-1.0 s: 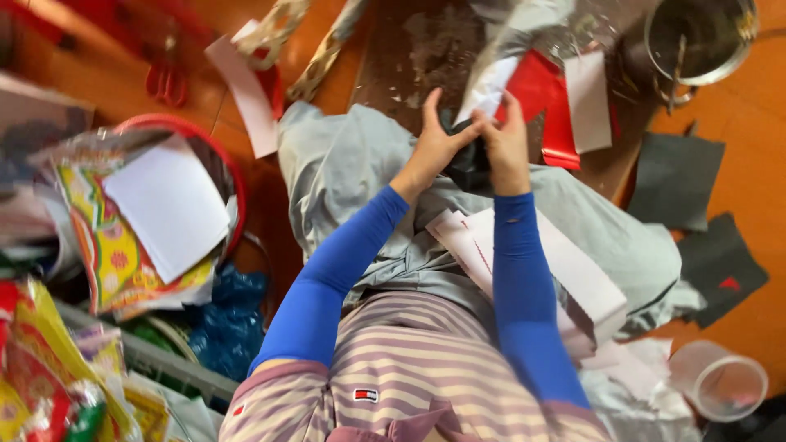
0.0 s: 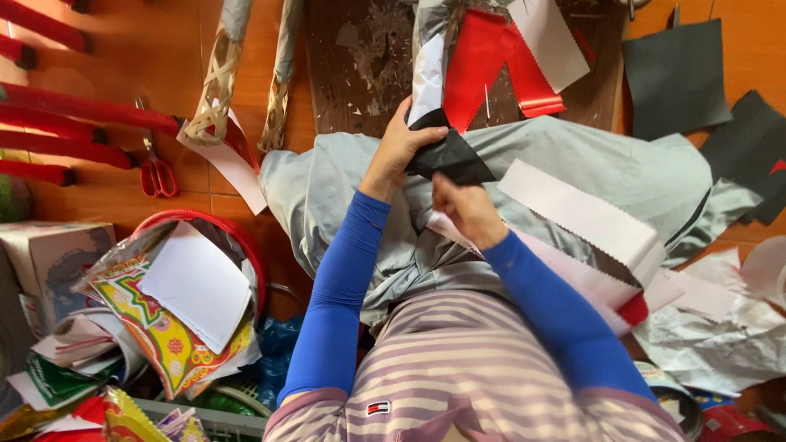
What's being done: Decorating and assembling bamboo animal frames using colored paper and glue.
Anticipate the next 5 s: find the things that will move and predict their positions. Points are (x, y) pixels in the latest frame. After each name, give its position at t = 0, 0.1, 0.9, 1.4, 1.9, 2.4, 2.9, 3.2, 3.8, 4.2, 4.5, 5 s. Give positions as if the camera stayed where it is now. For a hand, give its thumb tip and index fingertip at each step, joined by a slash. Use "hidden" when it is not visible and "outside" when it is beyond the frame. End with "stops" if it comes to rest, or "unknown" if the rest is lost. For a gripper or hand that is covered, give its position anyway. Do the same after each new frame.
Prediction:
paper-wrapped bamboo animal frame: (430, 31) (432, 30) (441, 34) (431, 42) (436, 36) (432, 38) (436, 24) outside outside (433, 5) (420, 23) (421, 32)
black paper piece: (448, 153) (442, 144) (432, 140) (420, 148) (423, 145) (421, 152) (421, 149) (419, 157) (423, 156) (419, 149) (408, 126) (416, 178)
long red and white serrated paper strip: (577, 215) (577, 215) (577, 215) (577, 215) (577, 215) (577, 215) (621, 232) (574, 40) (653, 80) (589, 114) (533, 122) (530, 124)
left hand: (444, 134)/(428, 96) (444, 133)/(428, 96) (432, 126)/(432, 94) (435, 127)/(434, 114) (436, 125)/(437, 112) (434, 129)/(434, 114) (433, 118)/(434, 116) (426, 123)/(429, 126) (423, 121)/(430, 119) (401, 104)/(430, 112) (348, 137)/(380, 128) (393, 149)/(393, 142)
right hand: (438, 183)/(439, 187) (442, 152)/(443, 151) (440, 131)/(446, 127) (440, 149)/(445, 100) (411, 174)/(431, 122) (434, 178)/(460, 98) (545, 167)/(549, 158) outside outside (456, 119)/(444, 94) (406, 173)/(386, 148) (452, 190)/(442, 205)

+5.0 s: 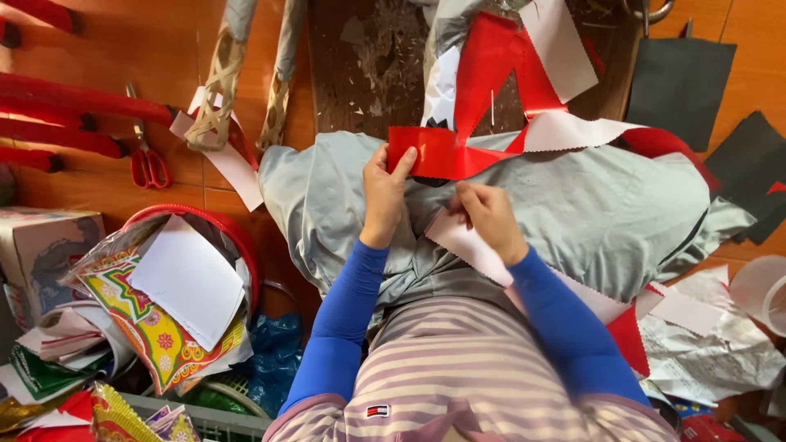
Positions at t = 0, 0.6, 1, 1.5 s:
paper-wrapped bamboo animal frame: (448, 31) (454, 39) (451, 45) (453, 48)
long red and white serrated paper strip: (553, 133) (568, 141) (558, 130) (561, 117)
left hand: (412, 149)/(411, 140) (413, 150)/(402, 134) (442, 155)/(432, 129) (456, 164)/(441, 136)
right hand: (467, 192)/(456, 206) (469, 168)/(467, 157) (467, 165)/(466, 154) (465, 167)/(472, 128)

